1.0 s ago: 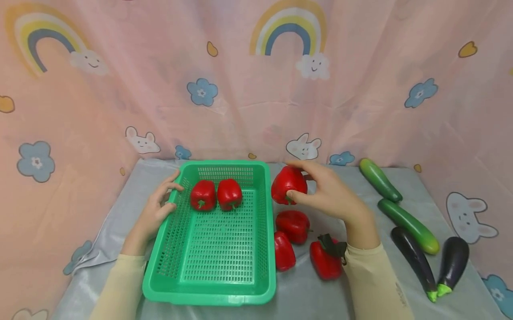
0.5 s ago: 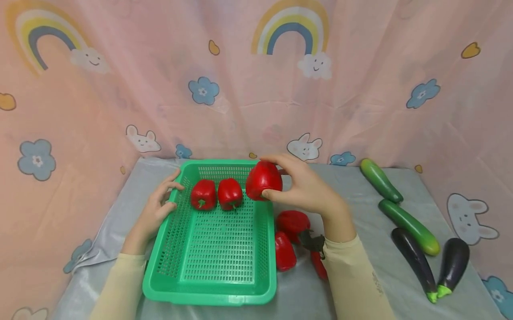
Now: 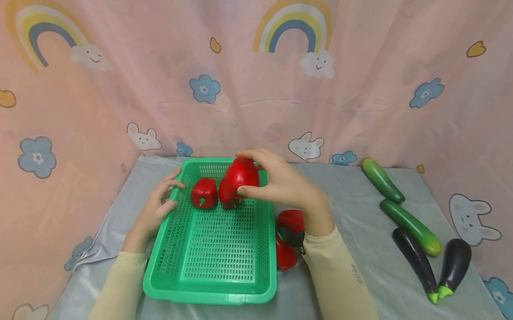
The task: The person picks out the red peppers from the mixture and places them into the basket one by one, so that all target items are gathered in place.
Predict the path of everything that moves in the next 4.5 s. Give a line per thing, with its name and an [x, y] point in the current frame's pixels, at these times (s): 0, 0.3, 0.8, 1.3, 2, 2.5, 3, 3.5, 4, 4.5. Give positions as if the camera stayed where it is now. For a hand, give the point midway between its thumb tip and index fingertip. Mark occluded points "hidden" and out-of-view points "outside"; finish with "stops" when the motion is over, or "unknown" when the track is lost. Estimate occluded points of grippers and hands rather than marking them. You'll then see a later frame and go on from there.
red bell pepper: [241, 178] [232, 178] [220, 180] [207, 187] [194, 201] [196, 208] [196, 213] [197, 216] stops
right hand: [245, 172] [234, 172] [223, 174] [212, 181] [197, 197] [198, 204] [198, 210] [198, 212] [200, 216] [201, 216]

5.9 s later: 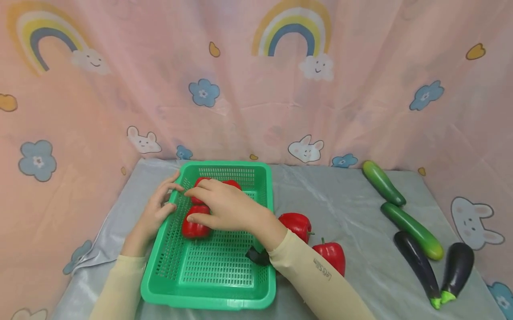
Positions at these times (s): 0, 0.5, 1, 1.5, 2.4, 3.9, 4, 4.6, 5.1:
right hand: [197, 207] [202, 204] [212, 208] [231, 208] [281, 201] [310, 216] [313, 215] [324, 212] [310, 220]

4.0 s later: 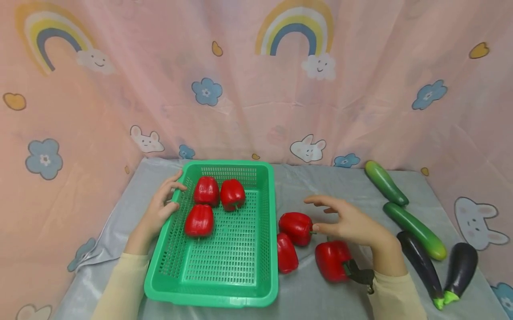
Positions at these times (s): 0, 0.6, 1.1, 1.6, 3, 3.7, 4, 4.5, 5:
red bell pepper: [296, 228] [296, 228] [296, 228] [299, 230] [300, 228] [314, 218] [318, 213] [322, 210] [320, 207]
right hand: [315, 215] [326, 212] [312, 219] [311, 221] [309, 220] [317, 209] [318, 205] [321, 203] [320, 200]

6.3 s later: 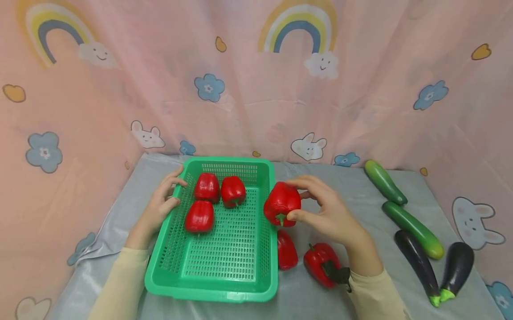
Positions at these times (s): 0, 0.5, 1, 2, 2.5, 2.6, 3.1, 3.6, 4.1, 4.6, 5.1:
red bell pepper: [282, 204] [259, 198] [244, 197] [229, 205] [227, 208] [226, 208] [226, 214] [226, 217] stops
right hand: [293, 200] [269, 196] [253, 193] [235, 202] [232, 205] [231, 206] [230, 211] [230, 215] stops

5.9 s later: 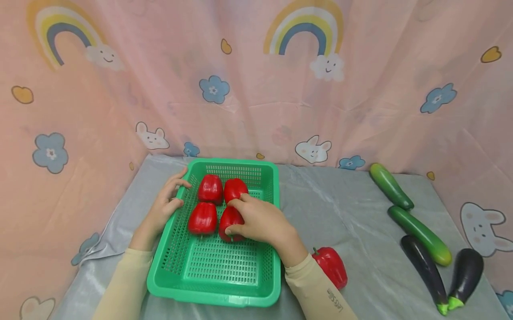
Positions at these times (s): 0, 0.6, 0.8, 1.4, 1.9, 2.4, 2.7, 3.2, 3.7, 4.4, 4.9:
right hand: [235, 219] [235, 222] [237, 222] [235, 222] [234, 214] [242, 212] [257, 211] [279, 220] [287, 238] [286, 248] [289, 249]

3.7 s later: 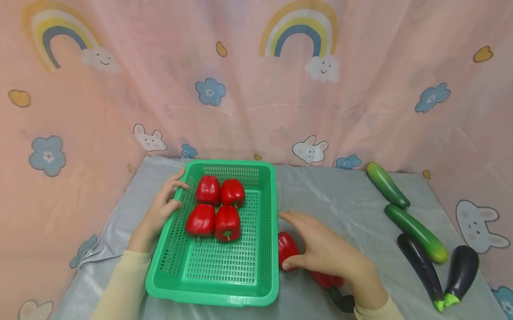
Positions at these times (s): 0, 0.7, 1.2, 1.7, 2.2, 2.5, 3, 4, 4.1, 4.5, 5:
red bell pepper: [287, 252] [287, 252] [289, 252] [290, 250] [291, 248] [292, 245] [295, 237] [298, 217] [299, 215] [286, 208] [260, 203]
right hand: [285, 238] [283, 248] [286, 249] [286, 247] [289, 244] [291, 241] [297, 233] [302, 215] [302, 213] [290, 206] [264, 202]

